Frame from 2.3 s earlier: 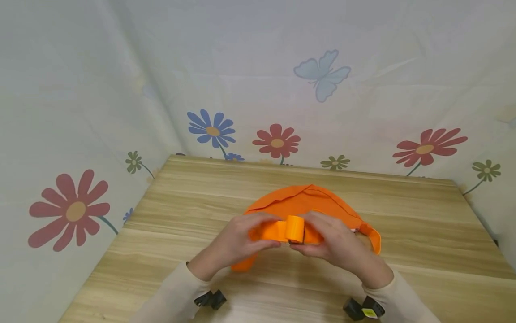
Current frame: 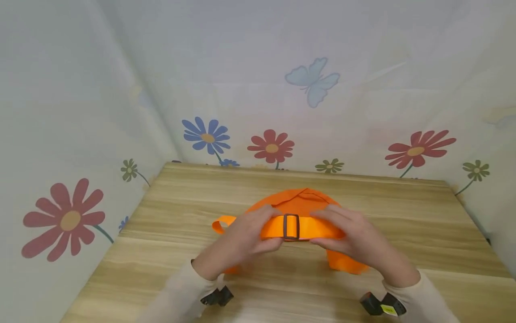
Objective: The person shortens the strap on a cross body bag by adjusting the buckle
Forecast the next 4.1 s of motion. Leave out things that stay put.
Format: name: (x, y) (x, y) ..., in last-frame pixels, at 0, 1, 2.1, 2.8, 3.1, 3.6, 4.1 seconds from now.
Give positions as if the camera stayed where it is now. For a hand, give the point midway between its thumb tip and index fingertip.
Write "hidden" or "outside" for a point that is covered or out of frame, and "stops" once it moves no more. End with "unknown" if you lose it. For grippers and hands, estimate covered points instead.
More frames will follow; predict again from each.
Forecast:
left hand: (278, 227) (281, 226) (281, 222) (274, 219) (272, 217) (283, 225) (273, 221)

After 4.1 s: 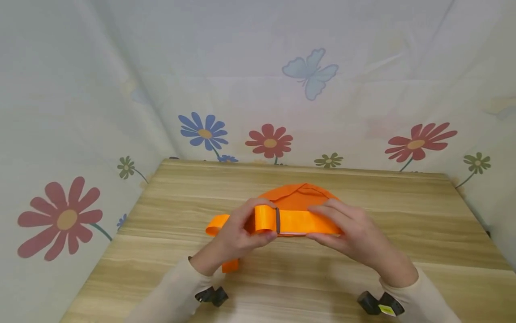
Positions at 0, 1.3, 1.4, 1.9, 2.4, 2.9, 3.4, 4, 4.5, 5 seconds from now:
left hand: (271, 218) (274, 231) (276, 231) (279, 231) (276, 231) (250, 228) (235, 224) (283, 229) (275, 228) (273, 222)
right hand: (302, 224) (289, 228) (288, 228) (286, 231) (289, 232) (300, 226) (307, 225) (293, 229) (303, 232) (298, 231)

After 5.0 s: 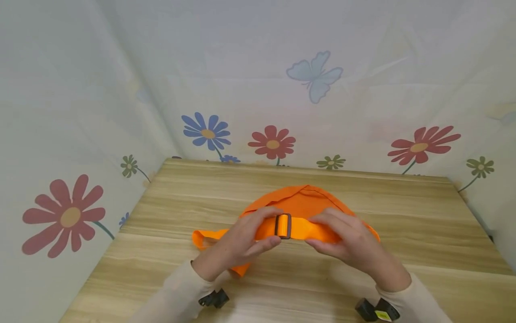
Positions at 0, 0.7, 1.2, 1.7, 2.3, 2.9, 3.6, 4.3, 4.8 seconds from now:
orange cross body bag: (296, 211) (297, 212) (296, 212) (294, 213) (293, 215) (292, 215) (289, 215) stops
left hand: (276, 223) (277, 225) (274, 221) (284, 231) (275, 227) (275, 230) (279, 236) (258, 231) (239, 230)
right hand: (301, 232) (299, 230) (303, 231) (290, 235) (301, 231) (296, 232) (289, 235) (299, 232) (304, 231)

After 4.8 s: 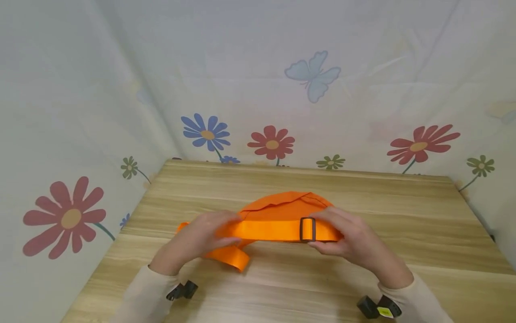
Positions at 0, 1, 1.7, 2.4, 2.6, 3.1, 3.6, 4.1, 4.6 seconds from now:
left hand: (238, 230) (284, 226) (290, 229) (279, 222) (280, 221) (291, 228) (286, 224) (282, 224) (291, 228)

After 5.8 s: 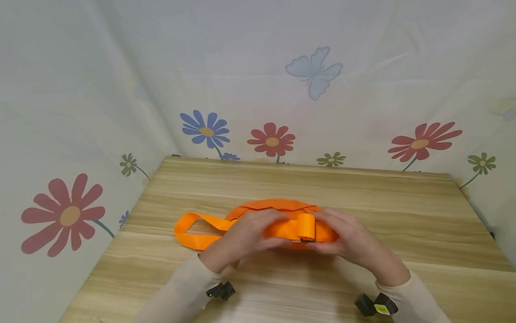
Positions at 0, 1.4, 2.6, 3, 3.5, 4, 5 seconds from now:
left hand: (285, 230) (286, 230) (262, 229) (251, 227) (262, 219) (254, 220) (260, 211)
right hand: (303, 230) (304, 230) (317, 230) (322, 227) (315, 226) (321, 226) (321, 223)

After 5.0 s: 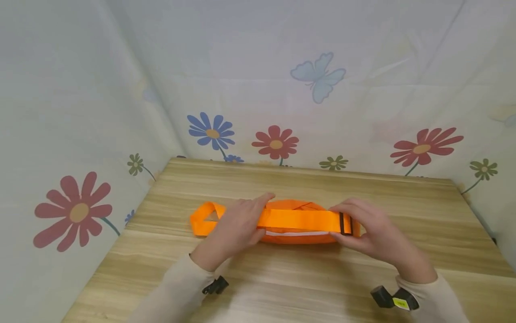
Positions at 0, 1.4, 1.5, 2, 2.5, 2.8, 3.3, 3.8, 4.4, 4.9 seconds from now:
left hand: (264, 211) (240, 211) (237, 211) (224, 206) (252, 222) (258, 214) (241, 214) (215, 210) (186, 191) (180, 177)
right hand: (324, 223) (340, 221) (341, 221) (348, 220) (338, 218) (338, 218) (350, 216) (361, 215) (366, 219) (361, 217)

